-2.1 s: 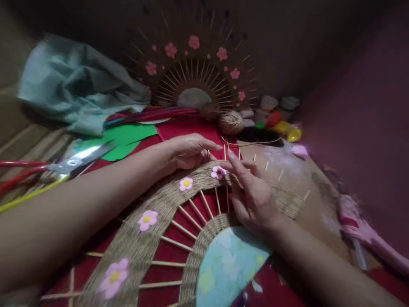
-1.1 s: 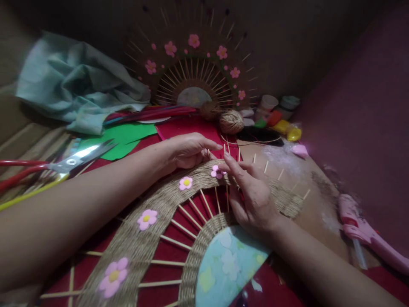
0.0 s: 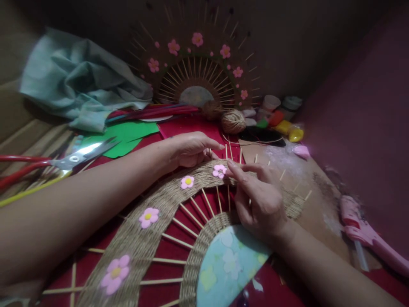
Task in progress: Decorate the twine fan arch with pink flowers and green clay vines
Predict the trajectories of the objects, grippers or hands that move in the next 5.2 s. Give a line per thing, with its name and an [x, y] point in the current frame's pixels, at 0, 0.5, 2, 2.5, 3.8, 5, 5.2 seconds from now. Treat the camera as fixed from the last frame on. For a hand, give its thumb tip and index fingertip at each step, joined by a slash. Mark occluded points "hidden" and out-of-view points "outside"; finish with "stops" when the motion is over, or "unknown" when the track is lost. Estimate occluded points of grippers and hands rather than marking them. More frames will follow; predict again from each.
left hand: [226, 150]/[224, 154] [227, 149]/[224, 155] [226, 150]/[225, 159] [225, 151]/[227, 154] [222, 170]/[221, 139] [220, 150]/[216, 140] [219, 149]/[217, 140]
right hand: [240, 189]/[228, 158] [238, 189]/[227, 159] [224, 190]/[214, 162] [237, 185]/[232, 149] [279, 159]/[268, 149] unknown

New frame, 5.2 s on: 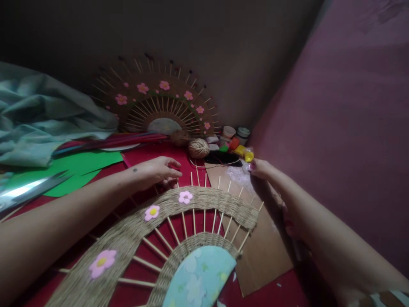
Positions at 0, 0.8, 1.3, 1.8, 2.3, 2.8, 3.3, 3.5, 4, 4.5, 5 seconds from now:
bag of yellow clay: [249, 156] [240, 151] [225, 200] [218, 226] [214, 231] [215, 238] [218, 245] [220, 242] [221, 236] [231, 222] [233, 221]
left hand: [186, 176]/[185, 167] [183, 169]/[182, 159] [227, 202]/[221, 198] [202, 229]/[205, 229] [211, 234]/[213, 224] [202, 231]/[199, 242] [210, 239]/[216, 239] [208, 228]/[206, 239] [182, 199]/[184, 202] [179, 195]/[179, 197] [173, 187]/[174, 188]
right hand: [248, 169]/[250, 165] [243, 151]/[245, 150] [231, 203]/[232, 200] [229, 232]/[222, 221] [221, 232]/[215, 222] [220, 243]/[217, 231] [222, 247]/[218, 229] [222, 242]/[220, 225] [221, 239]/[221, 226] [232, 219]/[233, 210] [234, 219]/[234, 209]

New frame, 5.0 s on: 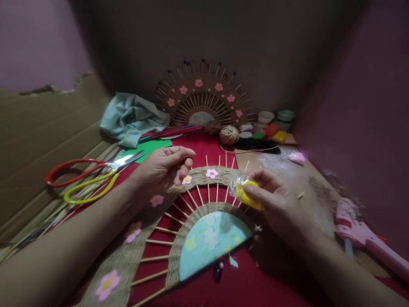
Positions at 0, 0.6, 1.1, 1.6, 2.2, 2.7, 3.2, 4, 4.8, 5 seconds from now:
bag of yellow clay: [248, 192] [241, 197] [240, 198] [241, 201] [246, 197] [247, 195] [247, 195] [247, 195] [246, 195] [242, 200]
small yellow clay ball: hidden [188, 155] [182, 149] [183, 147] hidden hidden [212, 174] stops
left hand: [194, 154]/[195, 155] [191, 155]/[195, 155] [186, 146]/[190, 149] [186, 147]/[188, 147] [211, 168]/[211, 171] [217, 174]/[218, 174] [212, 166]/[214, 169] [212, 179]/[213, 174] [210, 177]/[212, 174] [206, 179]/[213, 175]
right hand: [245, 187]/[249, 182] [242, 190]/[249, 184] [241, 192]/[247, 186] [240, 193]/[245, 190] [240, 192]/[246, 190] [241, 192]/[246, 190] [243, 191]/[246, 189] [243, 193]/[247, 189] [241, 192]/[245, 189] [238, 197]/[240, 194]

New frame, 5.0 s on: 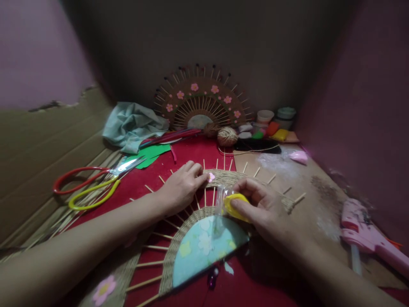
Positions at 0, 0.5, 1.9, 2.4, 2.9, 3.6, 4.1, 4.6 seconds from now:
bag of yellow clay: [233, 205] [229, 210] [303, 163] [298, 160] [303, 165] stops
bag of pink clay: [298, 156] [298, 156] hidden hidden hidden [231, 187] [217, 195] [212, 188]
left hand: [203, 182]/[210, 178] [204, 184]/[212, 179] [169, 159]/[171, 161] [168, 162]/[172, 163] [168, 164]/[173, 164] [202, 179]/[206, 180] [206, 196]/[212, 197] [196, 182]/[196, 181]
right hand: [231, 200]/[234, 198] [227, 209]/[229, 206] [294, 156]/[296, 155] [287, 139]/[288, 137] unknown

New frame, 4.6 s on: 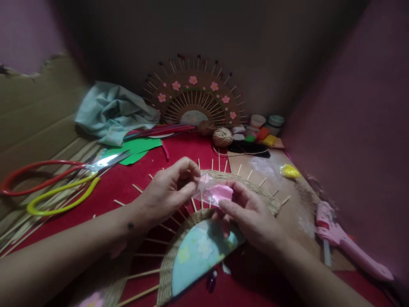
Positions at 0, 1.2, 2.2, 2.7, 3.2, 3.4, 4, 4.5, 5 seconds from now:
bag of pink clay: [215, 193] [213, 215] [217, 220] [219, 215] [219, 212] [220, 211] [227, 204] [233, 200] [240, 193]
left hand: [199, 186]/[199, 185] [207, 210]/[208, 219] [202, 215]/[217, 214] [201, 214]/[215, 212] [203, 212]/[220, 207] [204, 213]/[219, 212] [202, 187]/[204, 188] [203, 190]/[204, 187] [203, 189]/[207, 184]
right hand: [215, 204]/[216, 191] [213, 220]/[206, 202] [216, 222]/[202, 200] [215, 218]/[207, 196] [215, 215]/[210, 194] [213, 215]/[210, 196] [224, 207]/[220, 192] [234, 200]/[230, 193] [240, 192]/[235, 183]

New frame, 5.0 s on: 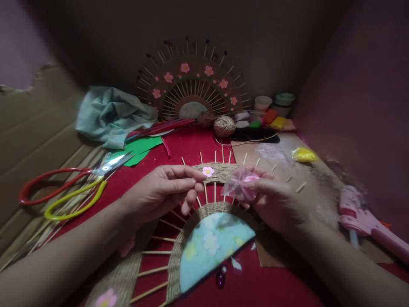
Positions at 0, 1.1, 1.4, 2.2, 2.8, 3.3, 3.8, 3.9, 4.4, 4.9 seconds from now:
bag of pink clay: [243, 185] [247, 181] [247, 181] [246, 181] [248, 181] [246, 183] [235, 198] [233, 198] [230, 201] [226, 210]
small pink clay ball: [195, 182] [196, 182] [189, 185] [200, 207] [206, 221] [211, 232] stops
left hand: [200, 184]/[205, 178] [197, 185]/[203, 177] [193, 186]/[189, 185] [202, 204]/[204, 202] [213, 234]/[218, 236] [210, 233]/[219, 231] [206, 202]/[216, 196] [206, 202]/[215, 196] [207, 204]/[218, 192] [212, 211]/[215, 208]
right hand: [243, 183]/[237, 174] [248, 179]/[245, 171] [248, 180]/[245, 172] [249, 180]/[248, 172] [249, 180]/[246, 171] [247, 183]/[243, 174] [231, 196]/[226, 186] [230, 197]/[223, 186] [227, 195]/[222, 192] [224, 195]/[217, 197]

